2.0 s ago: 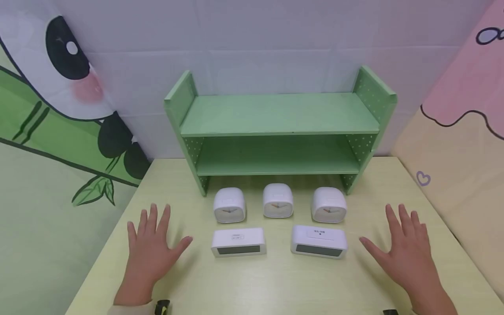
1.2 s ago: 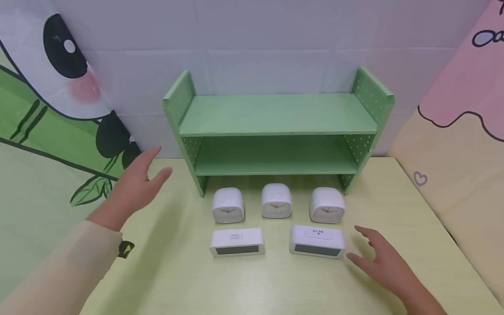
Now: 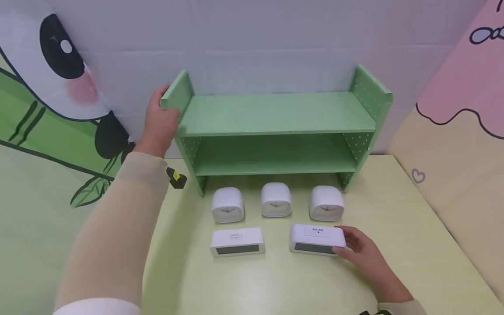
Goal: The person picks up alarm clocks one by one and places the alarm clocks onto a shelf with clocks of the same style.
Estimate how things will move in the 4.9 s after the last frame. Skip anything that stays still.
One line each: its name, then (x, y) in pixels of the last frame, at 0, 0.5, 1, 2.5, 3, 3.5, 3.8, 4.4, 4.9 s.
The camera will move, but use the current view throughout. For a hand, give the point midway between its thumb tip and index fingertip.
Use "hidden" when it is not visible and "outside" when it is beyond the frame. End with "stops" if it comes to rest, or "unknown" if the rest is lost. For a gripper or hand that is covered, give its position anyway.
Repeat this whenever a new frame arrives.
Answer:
white rectangular digital clock: (317, 240) (317, 239) (316, 240) (305, 206) (288, 183) (269, 158) (259, 141) (234, 120) (228, 102)
right hand: (326, 236) (326, 236) (326, 237) (318, 200) (301, 177) (284, 151) (274, 133) (249, 112) (240, 95)

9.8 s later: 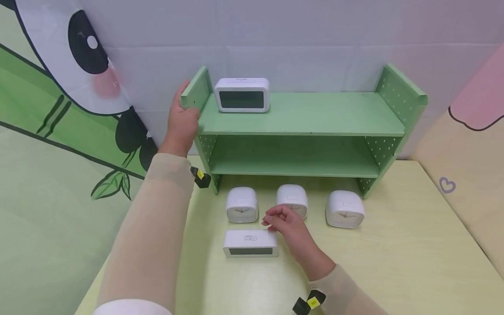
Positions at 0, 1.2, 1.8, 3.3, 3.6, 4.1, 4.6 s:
white rectangular digital clock: (250, 243) (250, 243) (251, 243) (255, 243) (259, 239) (270, 231) (292, 218)
right hand: (260, 216) (264, 237) (262, 239) (265, 235) (270, 232) (280, 224) (303, 211)

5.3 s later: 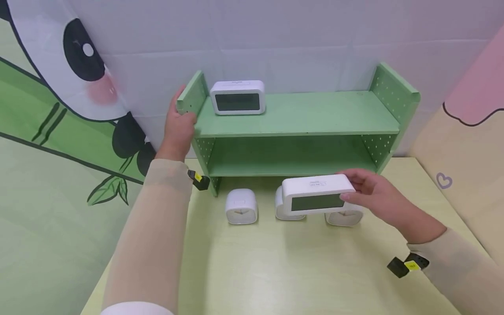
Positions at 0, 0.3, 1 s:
white rectangular digital clock: (317, 195) (334, 172) (346, 126)
right hand: (330, 186) (347, 165) (362, 122)

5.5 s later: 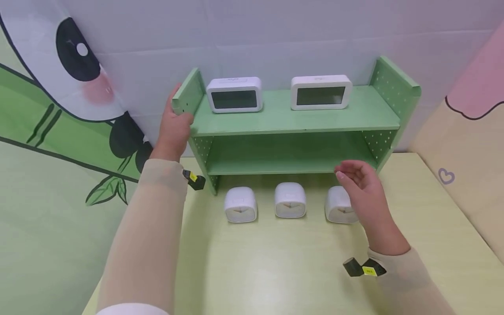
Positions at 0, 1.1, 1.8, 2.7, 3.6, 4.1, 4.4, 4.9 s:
white rounded analog alarm clock: (342, 206) (342, 206) (345, 204) (345, 202) (351, 184) (352, 165) (349, 154) (339, 146)
right hand: (331, 169) (345, 201) (336, 201) (337, 199) (344, 182) (347, 161) (343, 148) (331, 138)

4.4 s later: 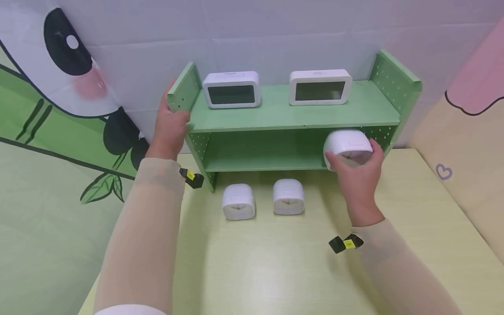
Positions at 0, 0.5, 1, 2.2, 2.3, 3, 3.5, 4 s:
white rounded analog alarm clock: (348, 151) (338, 143) (331, 141) stops
right hand: (342, 144) (330, 135) (321, 135) (325, 142) (326, 145) (371, 113) (400, 70) unknown

